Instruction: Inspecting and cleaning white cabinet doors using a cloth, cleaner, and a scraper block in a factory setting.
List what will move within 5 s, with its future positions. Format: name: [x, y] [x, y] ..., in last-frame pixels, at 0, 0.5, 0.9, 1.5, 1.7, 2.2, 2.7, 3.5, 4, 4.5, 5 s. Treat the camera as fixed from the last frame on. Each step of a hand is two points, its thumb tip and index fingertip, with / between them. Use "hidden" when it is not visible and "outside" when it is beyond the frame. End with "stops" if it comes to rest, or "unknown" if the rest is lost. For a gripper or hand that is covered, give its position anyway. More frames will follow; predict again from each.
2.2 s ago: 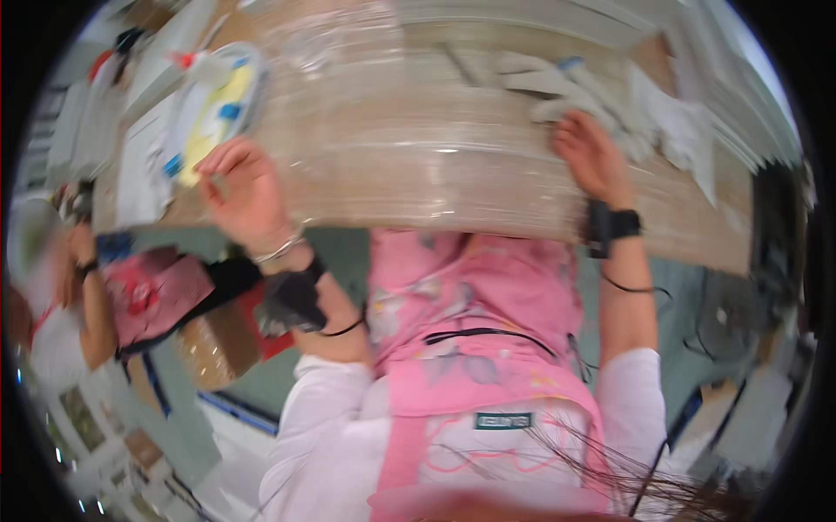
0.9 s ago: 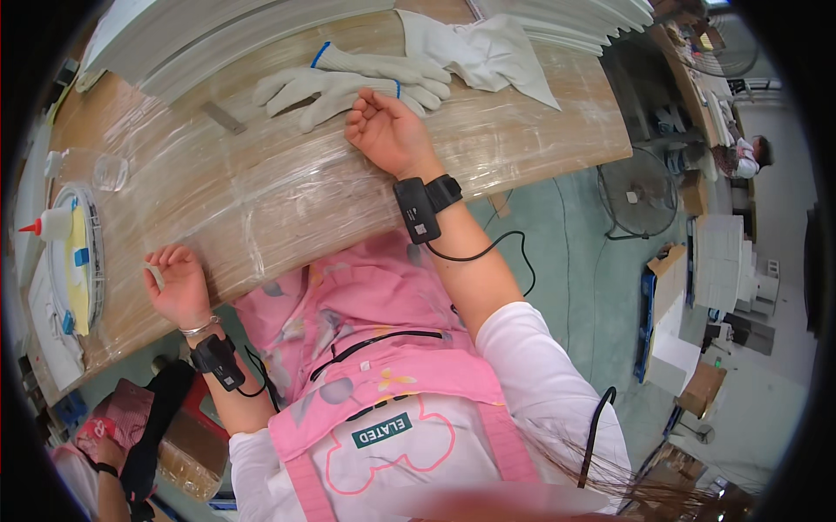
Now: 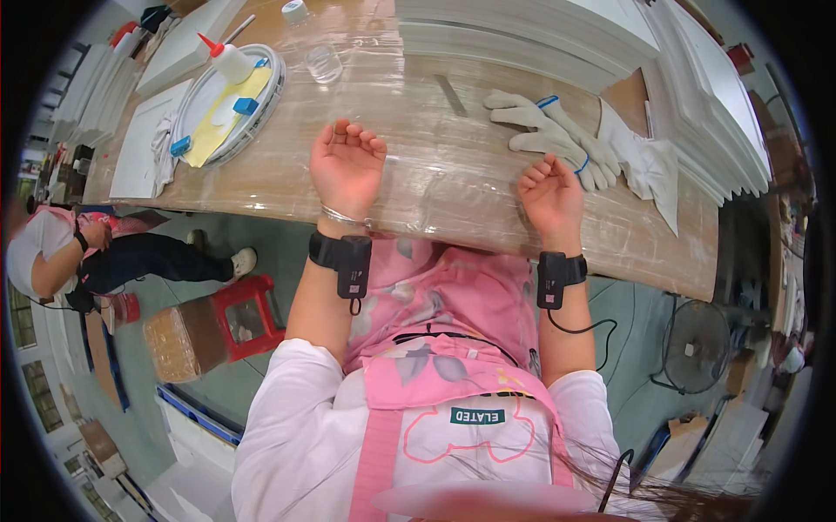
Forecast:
white cabinet door: hidden hidden hidden hidden hidden outside outside [460, 58] [514, 181] [522, 193] [546, 203]
white glove with blue cuff: [536, 130] [536, 130] [536, 130] [536, 130] [536, 130] [536, 130] [536, 130] [625, 160] [668, 180] [545, 148] [525, 146]
white glove with blue cuff: [581, 140] [581, 140] [581, 140] [581, 140] [581, 140] [581, 140] [581, 140] [631, 169] [672, 198] [647, 215] [647, 215]
left hand: [326, 127]/[337, 122] [347, 127]/[361, 126] [322, 130]/[360, 115] [315, 149]/[375, 119] [328, 132]/[377, 115] outside outside [206, 129]/[228, 111] [320, 205]/[341, 193] [370, 214]/[379, 211] [389, 175]/[394, 166]
right hand: [559, 159]/[550, 156] [555, 166]/[543, 164] [560, 163]/[524, 155] [586, 178]/[521, 149] [582, 166]/[538, 149] [670, 64]/[657, 57] [649, 69]/[639, 76] [586, 153]/[586, 132] [671, 169]/[659, 154] [637, 156]/[617, 145] [553, 196]/[546, 167]

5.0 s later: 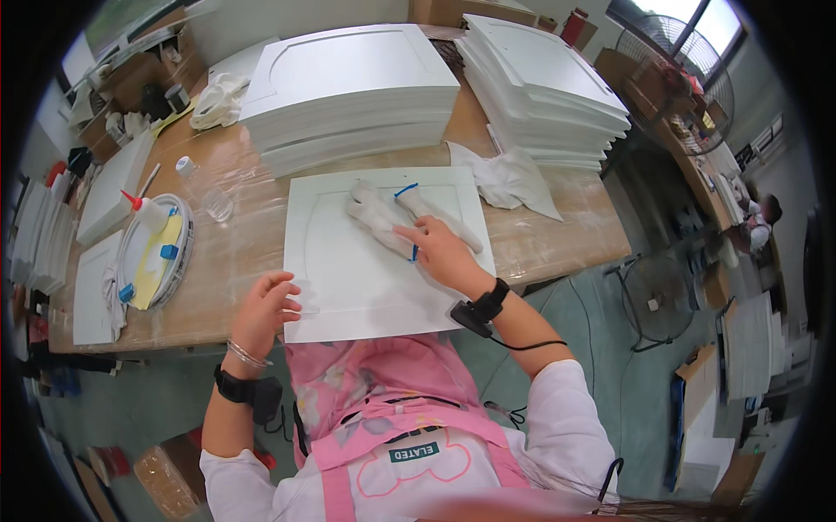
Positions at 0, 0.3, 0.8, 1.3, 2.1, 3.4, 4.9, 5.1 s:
white glove with blue cuff: [381, 219] [381, 221] [355, 248] [356, 230] [384, 196] [383, 219] [409, 224] [416, 228]
left hand: [281, 283]/[286, 275] [320, 280]/[326, 275] [349, 250]/[346, 243] [368, 256]/[370, 251] [381, 258]/[368, 255] [399, 275]/[387, 259] [409, 308]/[419, 296] [408, 320]/[423, 311]
right hand: [420, 248]/[403, 228] [413, 224]/[404, 225] [383, 249]/[381, 255] [383, 227]/[376, 227] [414, 148]/[362, 137] [365, 184]/[356, 185] [431, 163]/[391, 156] [446, 163]/[406, 147]

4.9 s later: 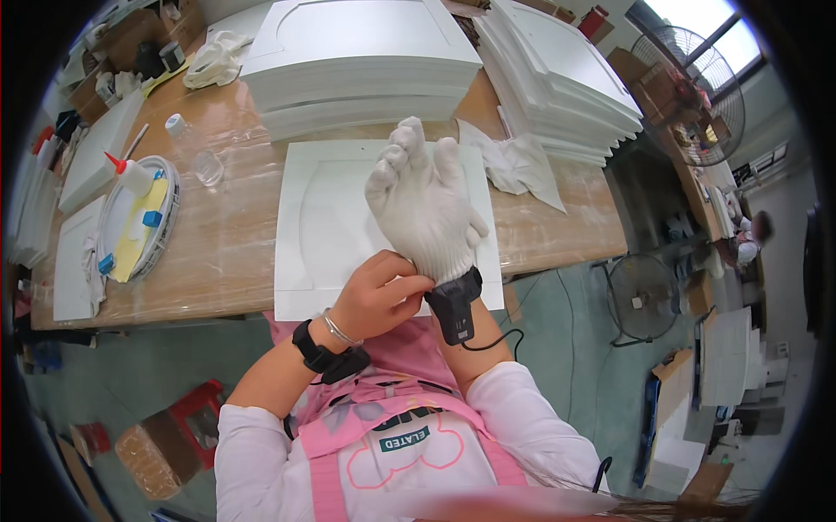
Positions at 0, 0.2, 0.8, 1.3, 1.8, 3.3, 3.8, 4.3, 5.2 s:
white glove with blue cuff: [477, 228] [477, 228] [477, 228] [428, 187] [353, 254] [306, 199] [289, 201] [249, 186] [252, 205]
left hand: [413, 290]/[427, 279] [412, 303]/[431, 296] [256, 217]/[260, 208] [269, 222]/[277, 213] [324, 215]/[307, 210] [283, 181]/[301, 165] [295, 171]/[330, 159] [200, 134]/[277, 94] [209, 158]/[265, 129]
right hand: [453, 140]/[414, 127] [475, 142]/[437, 119] [481, 150]/[470, 161] [427, 187]/[438, 183] [353, 223]/[363, 232] [289, 241]/[292, 245] [271, 266]/[277, 249] [280, 266]/[288, 257] [299, 275]/[297, 265]

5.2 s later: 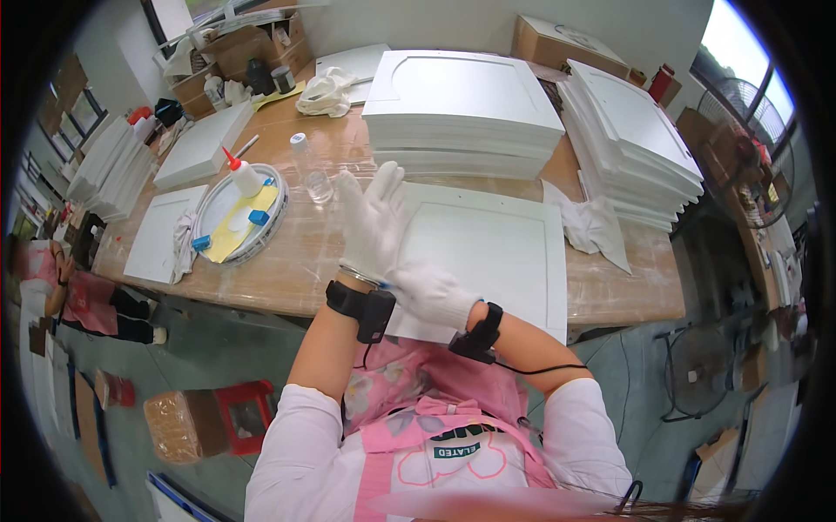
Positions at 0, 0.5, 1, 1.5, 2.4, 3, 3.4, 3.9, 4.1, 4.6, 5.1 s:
white cabinet door: [470, 257] [470, 257] [470, 257] [470, 257] [476, 260] [449, 285] [416, 287] [358, 328] [337, 336] [342, 329] [427, 281]
white cleaning cloth: [590, 226] [590, 226] [590, 226] [590, 226] [590, 226] [586, 226] [622, 222] [607, 231] stops
metal scraper blade: hidden hidden hidden hidden hidden hidden hidden [417, 207] [409, 204] [407, 209] [545, 197]
left hand: [343, 176]/[387, 164] [416, 194]/[353, 175] [380, 190]/[409, 197] [344, 192]/[383, 174] [359, 295]/[358, 294] [326, 328]/[336, 323] [289, 345]/[300, 340] [259, 399]/[267, 387] [250, 408]/[257, 398] [249, 401]/[258, 393] [321, 335]/[327, 324]
right hand: [395, 293]/[395, 284] [392, 257]/[393, 263] [405, 240]/[396, 249] [404, 266]/[378, 283] [573, 256]/[573, 256] [572, 230]/[580, 217] [640, 217]/[649, 217] [430, 210]/[435, 210] [421, 213]/[427, 213] [422, 214]/[424, 213] [546, 213]/[534, 217]

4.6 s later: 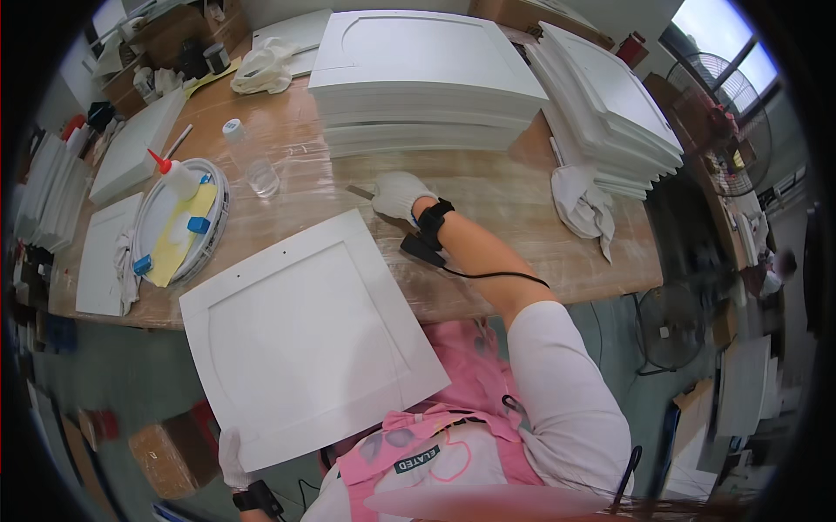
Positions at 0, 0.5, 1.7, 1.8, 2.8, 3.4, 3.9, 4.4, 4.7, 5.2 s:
white cabinet door: [308, 339] [400, 281] [438, 255] [437, 257] [437, 255] [437, 255] [443, 253] [445, 248] [444, 249] [459, 251]
metal scraper blade: [362, 193] [529, 177] [382, 335] [382, 337] [375, 339] [375, 336] [421, 282] [387, 322] [425, 307] [404, 332]
left hand: [230, 434]/[236, 422] [288, 355]/[292, 339] [361, 355]/[368, 351] [362, 356]/[370, 352] [361, 356]/[373, 348] [360, 354]/[370, 349] [360, 335]/[372, 334] [356, 334]/[367, 336] [358, 334]/[368, 335] [382, 336]/[390, 337]
right hand: [380, 197]/[380, 195] [529, 195]/[516, 198] [409, 332]/[392, 323] [408, 333]/[391, 324] [393, 336]/[381, 328] [393, 338]/[378, 330] [438, 289]/[435, 283] [413, 319]/[408, 314] [434, 323]/[430, 317] [432, 345]/[412, 317]

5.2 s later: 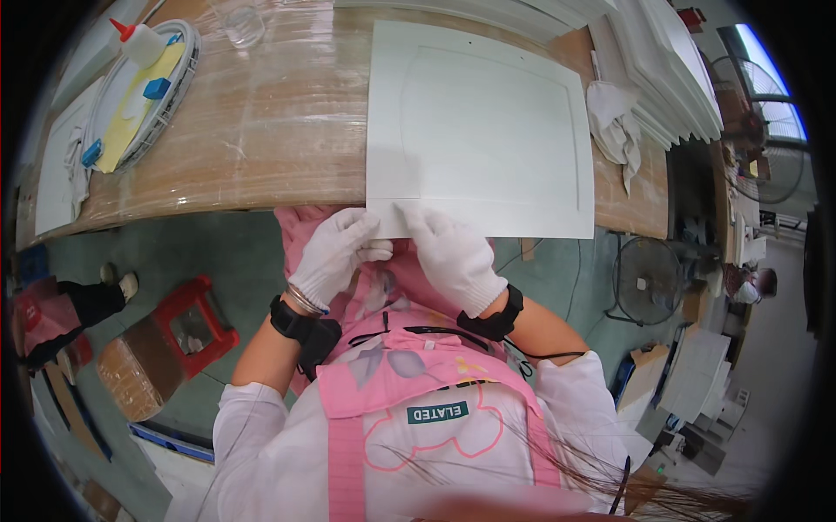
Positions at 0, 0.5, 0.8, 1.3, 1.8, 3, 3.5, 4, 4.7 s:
white cabinet door: [481, 128] [481, 126] [486, 133] [494, 142] [496, 143] [497, 138] [494, 137] [474, 134] [472, 131]
metal scraper blade: [398, 213] [398, 220] [448, 202] [488, 195] [526, 194] [571, 227] [580, 227] [580, 211] [577, 209]
left hand: [369, 215]/[378, 218] [368, 215]/[376, 217] [372, 217]/[379, 220] [383, 217]/[391, 217] [381, 215]/[391, 216] [347, 199]/[364, 204] [385, 207]/[395, 205] [340, 196]/[347, 196] [341, 188]/[345, 190]
right hand: [428, 234]/[410, 197] [427, 245]/[419, 209] [454, 232]/[456, 194] [481, 217]/[489, 191] [528, 203]/[519, 207] [595, 222]/[603, 210] [590, 232]/[596, 222] [589, 224]/[590, 214] [585, 225]/[584, 219]

